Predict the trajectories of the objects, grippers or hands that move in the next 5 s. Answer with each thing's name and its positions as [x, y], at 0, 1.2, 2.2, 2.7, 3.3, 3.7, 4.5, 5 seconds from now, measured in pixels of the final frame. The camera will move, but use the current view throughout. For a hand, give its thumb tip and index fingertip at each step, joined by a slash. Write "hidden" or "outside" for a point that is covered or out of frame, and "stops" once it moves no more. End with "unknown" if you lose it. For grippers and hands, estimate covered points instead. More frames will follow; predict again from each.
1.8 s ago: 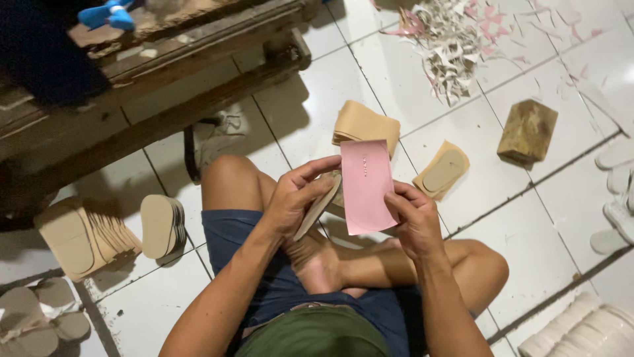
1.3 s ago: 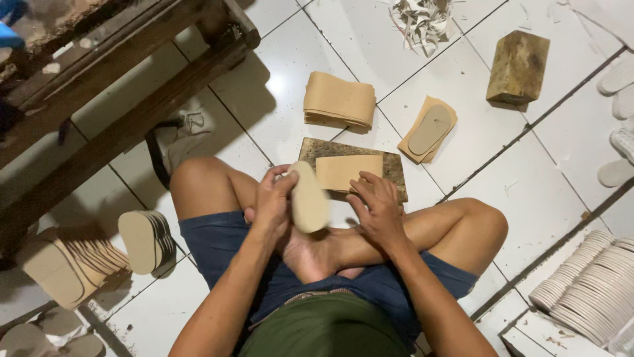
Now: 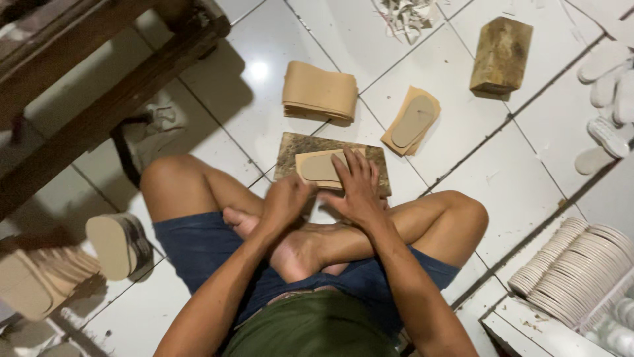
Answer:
pink and tan sheet: [325, 167] [336, 223] [337, 217] [337, 171] [344, 179] [330, 183] [330, 177] [338, 179]
gray-beige oval insole: [326, 167] hidden hidden hidden hidden hidden [330, 178] [339, 183]
left hand: [312, 186]/[303, 191] [316, 192]/[319, 188] [325, 186]/[324, 182] [304, 218]/[319, 181] [291, 218]/[306, 201] [299, 208]/[319, 183] [325, 188]/[324, 173] [325, 201]/[328, 181]
right hand: [330, 194]/[339, 157] [347, 207]/[345, 205] [344, 206]/[345, 193] [362, 162]/[366, 156] [279, 185]/[282, 145] [346, 151]/[343, 128] [369, 202]/[363, 200] [364, 210]/[364, 198]

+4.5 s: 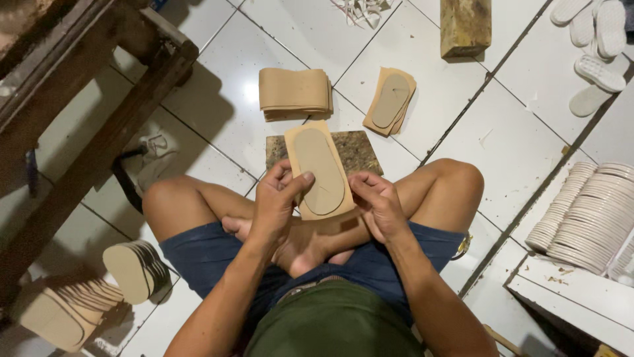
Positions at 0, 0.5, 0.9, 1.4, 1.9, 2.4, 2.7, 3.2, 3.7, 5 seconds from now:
pink and tan sheet: [319, 170] [327, 170] [388, 96] stops
gray-beige oval insole: [319, 171] [328, 173] [390, 97] stops
pink and tan sheet: [293, 89] [293, 89] [293, 89] [293, 89] [293, 89] [293, 89] [293, 89] [286, 86] [284, 85] [324, 154]
gray-beige oval insole: [126, 274] [126, 274] [126, 274] [126, 274] [126, 274] [126, 274] [126, 274] [125, 261] [116, 263] [307, 173]
left hand: [309, 177]/[306, 163] [312, 190]/[313, 172] [294, 204]/[296, 192] [162, 210]/[158, 200] outside outside outside [149, 257]/[121, 259] [135, 252]/[88, 260] [286, 171]/[283, 169]
right hand: [357, 183]/[351, 183] [351, 192]/[349, 180] [394, 121]/[416, 104] [336, 138]/[338, 125] [333, 143]/[334, 128] [331, 142]/[333, 128] [331, 132]/[333, 116] [300, 104]/[299, 95] [289, 93]/[290, 92] [333, 182]/[332, 173]

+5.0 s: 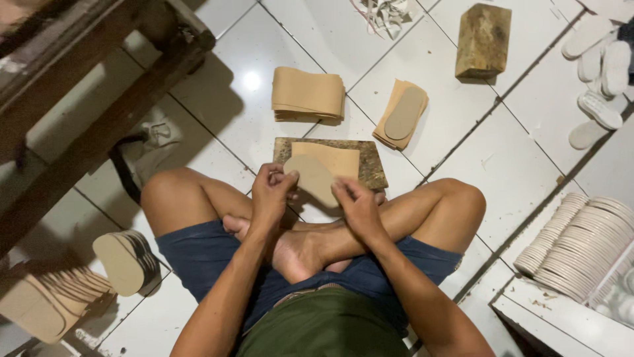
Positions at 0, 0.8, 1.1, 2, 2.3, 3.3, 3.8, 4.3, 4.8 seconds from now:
pink and tan sheet: [332, 161] [325, 164] [326, 161] [339, 200] [339, 210] [318, 185] [335, 193] [339, 204] [326, 182]
gray-beige oval insole: [313, 178] [326, 165] [324, 162] hidden hidden hidden [336, 198] [344, 204] hidden
left hand: [293, 174]/[289, 171] [302, 170]/[296, 178] [318, 181]/[306, 170] [318, 178]/[322, 179] [316, 184]/[321, 182] [320, 188]/[304, 149] [297, 187]/[287, 153] [327, 210]/[327, 175] [308, 194]/[309, 187]
right hand: [338, 190]/[337, 180] [348, 181]/[357, 161] [349, 180]/[351, 163] [362, 180]/[355, 180] [362, 187]/[357, 190] [342, 197]/[338, 190] [352, 198]/[346, 193] [353, 193]/[336, 188] [352, 193]/[347, 191]

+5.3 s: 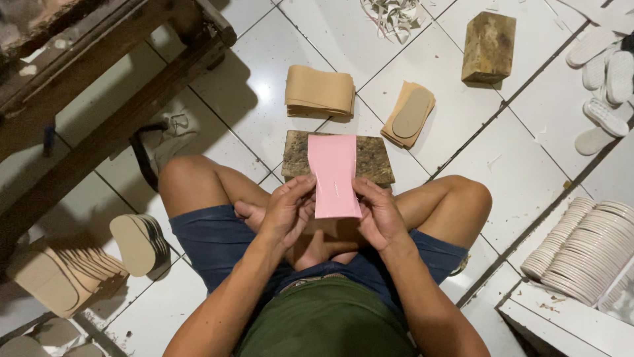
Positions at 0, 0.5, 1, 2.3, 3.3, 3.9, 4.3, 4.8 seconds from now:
pink and tan sheet: [334, 176] [336, 172] [337, 176] [355, 168] [347, 190] [341, 206] [347, 211] [350, 185]
left hand: [309, 179]/[316, 180] [323, 194]/[322, 175] [326, 194]/[325, 174] [310, 209]/[322, 186] [337, 204]/[338, 193] [323, 187]/[325, 187] [327, 191]/[335, 190] [341, 202]/[352, 194]
right hand: [358, 181]/[353, 183] [356, 181]/[352, 177] [379, 178]/[381, 170] [311, 183]/[306, 148] [375, 188]/[369, 189] [367, 191]/[362, 189] [372, 191]/[365, 193] [385, 187]/[376, 181]

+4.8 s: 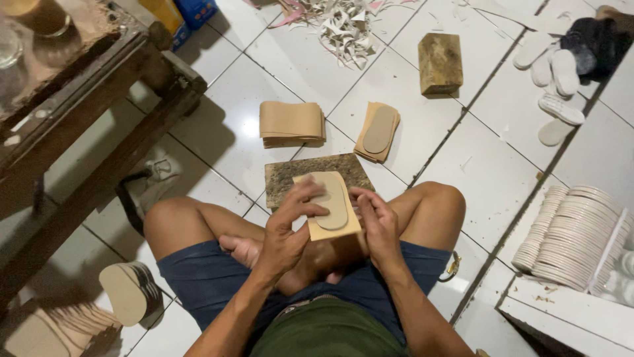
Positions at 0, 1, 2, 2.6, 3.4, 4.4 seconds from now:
pink and tan sheet: [328, 205] [400, 115] [372, 128] stops
gray-beige oval insole: [329, 200] [401, 115] [376, 130] stops
pink and tan sheet: [290, 119] [290, 119] [274, 119] [274, 118] [305, 69] [312, 181]
gray-beige oval insole: [123, 294] [123, 294] [115, 283] [102, 282] [240, 241] [294, 203]
left hand: [317, 221]/[325, 212] [310, 230]/[312, 216] [115, 286]/[97, 284] [123, 278]/[77, 281] [233, 219]/[236, 208] [274, 193]/[271, 190]
right hand: [359, 202]/[351, 198] [404, 128]/[403, 130] [294, 135]/[295, 129] [286, 133]/[294, 125] [307, 73]/[308, 72] [321, 202]/[317, 200]

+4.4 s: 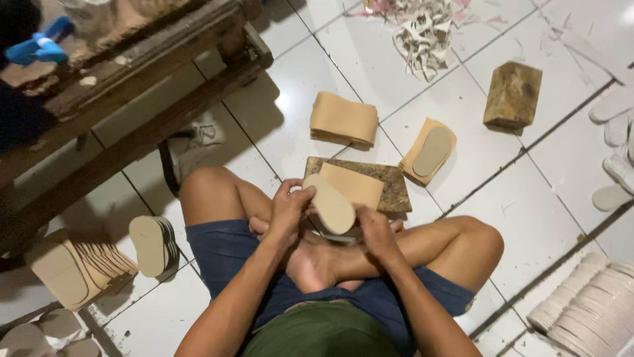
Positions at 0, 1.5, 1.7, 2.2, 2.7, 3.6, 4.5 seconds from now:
pink and tan sheet: [353, 185] [345, 189] [344, 216] [355, 238] [353, 241] [362, 188] [366, 195]
gray-beige oval insole: [329, 203] [348, 190] hidden hidden hidden hidden hidden
left hand: [313, 188]/[309, 183] [337, 218]/[329, 221] [330, 205]/[331, 204] [335, 216]/[337, 217] [337, 202]/[339, 206] [316, 234]/[331, 210] [331, 218]/[343, 201]
right hand: [357, 209]/[352, 206] [357, 217]/[360, 192] [359, 226]/[353, 225] [373, 221]/[369, 223] [364, 225]/[363, 224] [328, 206]/[337, 180] [417, 152]/[390, 143]

